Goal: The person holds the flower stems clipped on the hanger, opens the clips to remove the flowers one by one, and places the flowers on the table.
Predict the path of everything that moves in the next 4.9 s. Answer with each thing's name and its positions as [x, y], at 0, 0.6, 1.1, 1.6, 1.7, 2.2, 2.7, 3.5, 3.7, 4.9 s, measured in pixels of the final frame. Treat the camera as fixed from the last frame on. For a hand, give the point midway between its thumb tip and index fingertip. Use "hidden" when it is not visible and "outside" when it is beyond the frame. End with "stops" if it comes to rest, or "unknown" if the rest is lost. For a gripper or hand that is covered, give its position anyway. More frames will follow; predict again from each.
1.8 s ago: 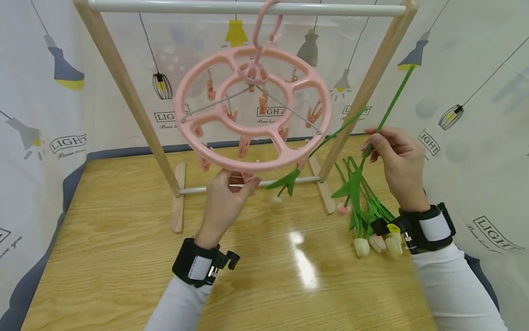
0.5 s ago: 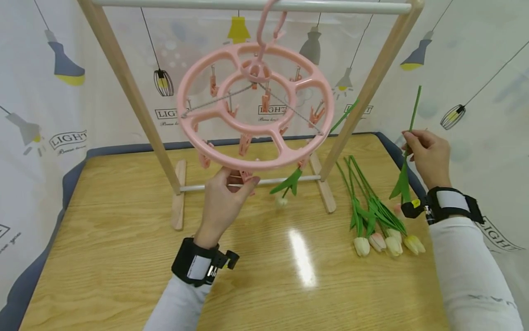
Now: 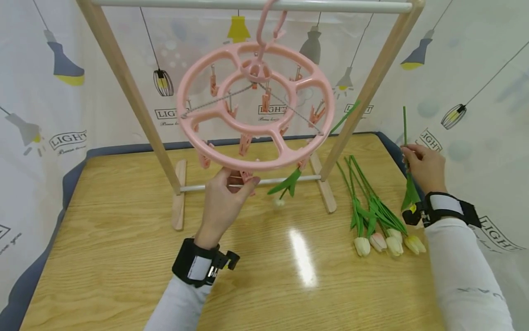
pink tulip: [408, 171] [402, 182] [394, 183] [387, 187] [387, 187] [389, 192] hidden hidden hidden hidden
right hand: [396, 149] [391, 162] [383, 167] [379, 179] [378, 180] [375, 184] [362, 186] [365, 180] [363, 177] [310, 154]

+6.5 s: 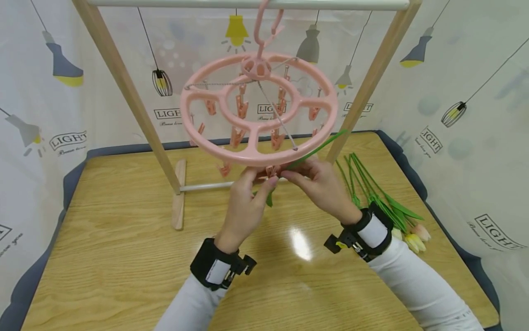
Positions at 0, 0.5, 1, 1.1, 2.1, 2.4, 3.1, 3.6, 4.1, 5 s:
white tulip: [285, 168] [284, 171] [283, 172] [282, 172] [302, 168] [313, 164] [346, 152] [377, 138] [389, 135] [417, 163]
left hand: [276, 171] [274, 175] [269, 174] [268, 174] [270, 174] [268, 174] [266, 173] stops
right hand: [281, 170] [281, 172] [278, 176] [279, 175] [300, 170] [311, 163] [343, 146] [373, 125] [383, 120] [403, 145]

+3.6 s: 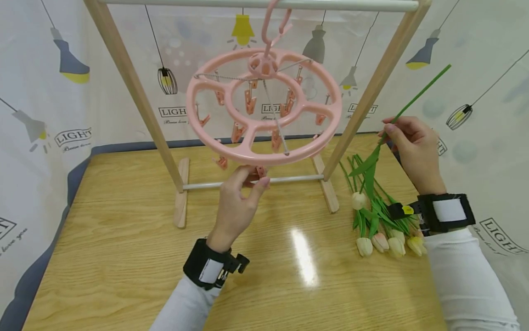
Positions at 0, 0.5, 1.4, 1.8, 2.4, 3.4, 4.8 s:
white tulip: [383, 140] [394, 137] [421, 165] [418, 179] [401, 185] [390, 195] hidden
right hand: [378, 127] [389, 122] [407, 147] [403, 160] [387, 173] [377, 186] [373, 185]

